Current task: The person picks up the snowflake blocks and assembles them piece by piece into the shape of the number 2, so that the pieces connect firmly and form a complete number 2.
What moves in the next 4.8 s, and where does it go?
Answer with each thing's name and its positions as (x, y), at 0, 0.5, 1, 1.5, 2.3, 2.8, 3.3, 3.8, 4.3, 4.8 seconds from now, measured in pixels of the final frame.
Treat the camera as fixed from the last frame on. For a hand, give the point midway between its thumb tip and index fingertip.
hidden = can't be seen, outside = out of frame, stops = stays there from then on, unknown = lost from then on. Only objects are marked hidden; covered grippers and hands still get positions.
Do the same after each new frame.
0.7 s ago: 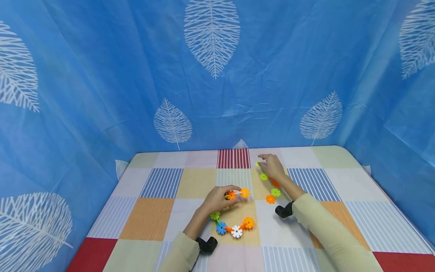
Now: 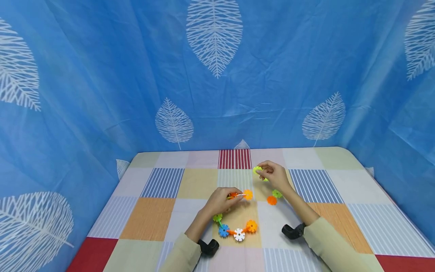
lime snowflake block: (257, 171) (258, 189) (256, 193) (258, 194) (257, 193) (258, 195) (258, 196) (260, 195) (259, 198) (262, 199)
orange snowflake block: (272, 200) (272, 200) hidden hidden (269, 192) (265, 196) (264, 197) (266, 196) (264, 201) (267, 198)
left hand: (245, 197) (245, 195) (245, 197) (247, 198) (246, 198) (246, 200) (247, 200) (240, 195) stops
right hand: (259, 170) (261, 192) (260, 196) (261, 195) (271, 191) (267, 192) (265, 193) (267, 192) (261, 195) (253, 197)

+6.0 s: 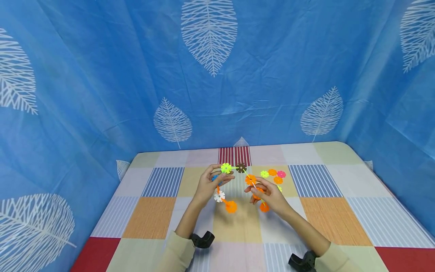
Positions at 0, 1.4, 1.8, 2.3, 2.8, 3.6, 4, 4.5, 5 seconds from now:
multicolored snowflake block chain: (239, 180) (243, 168) (242, 178) (242, 185) (243, 186) (246, 183) stops
orange snowflake block: (264, 206) (254, 202) (246, 210) (241, 212) (241, 213) (241, 207) stops
lime snowflake block: (264, 174) (264, 174) (264, 174) (264, 174) (264, 174) (279, 181) (282, 183) (261, 198) (250, 202)
orange snowflake block: (273, 172) (273, 172) (273, 172) (273, 172) (273, 172) (290, 175) (290, 177) stops
pink snowflake block: (281, 174) (281, 174) (281, 174) (281, 174) (281, 174) (299, 179) stops
orange snowflake block: (278, 180) (278, 180) (278, 180) (278, 180) hidden hidden (292, 185) stops
left hand: (227, 170) (227, 170) (224, 173) (225, 177) (226, 185) (246, 206) stops
right hand: (253, 185) (256, 180) (251, 193) (249, 200) (264, 180) (281, 182) (286, 183) (263, 198) (253, 205)

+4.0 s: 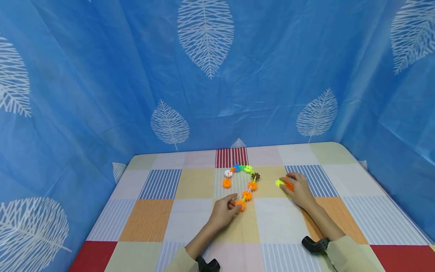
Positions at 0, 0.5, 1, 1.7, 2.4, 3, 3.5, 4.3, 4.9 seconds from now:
lime snowflake block: (279, 183) (258, 198) (247, 203) (246, 204) (246, 203) (246, 203) (246, 204) (242, 207) (242, 205)
orange snowflake block: (286, 177) (286, 179) (286, 179) (286, 179) (277, 180) (254, 200) (252, 202) (249, 209) (250, 208)
lime snowflake block: (277, 189) (277, 189) (277, 189) (277, 189) (277, 189) (277, 189) (277, 189) (277, 196) (276, 201)
right hand: (283, 183) (260, 198) (250, 206) (255, 196) (278, 181) (255, 198) (255, 201) (283, 197) (274, 200)

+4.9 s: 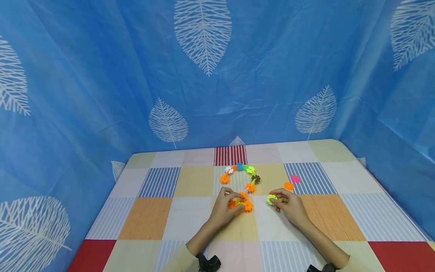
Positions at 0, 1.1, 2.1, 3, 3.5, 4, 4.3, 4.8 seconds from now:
lime snowflake block: (272, 199) (252, 200) (253, 204) (253, 202) (253, 202) (253, 203) (251, 204) hidden
pink snowflake block: (296, 179) (296, 179) (295, 179) (266, 200) (259, 201) stops
left hand: (246, 203) (243, 201) (245, 205) (254, 201) (253, 201) (253, 202) (257, 203) (262, 205)
right hand: (272, 198) (257, 203) (297, 176) (267, 196) (261, 199) (259, 199) (285, 185) (285, 191)

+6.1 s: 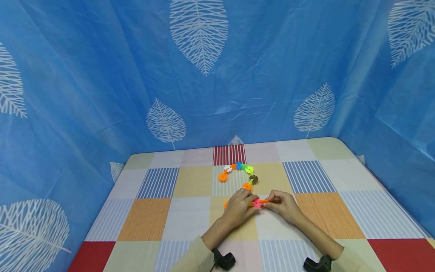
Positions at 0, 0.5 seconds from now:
left hand: (261, 205) (243, 204)

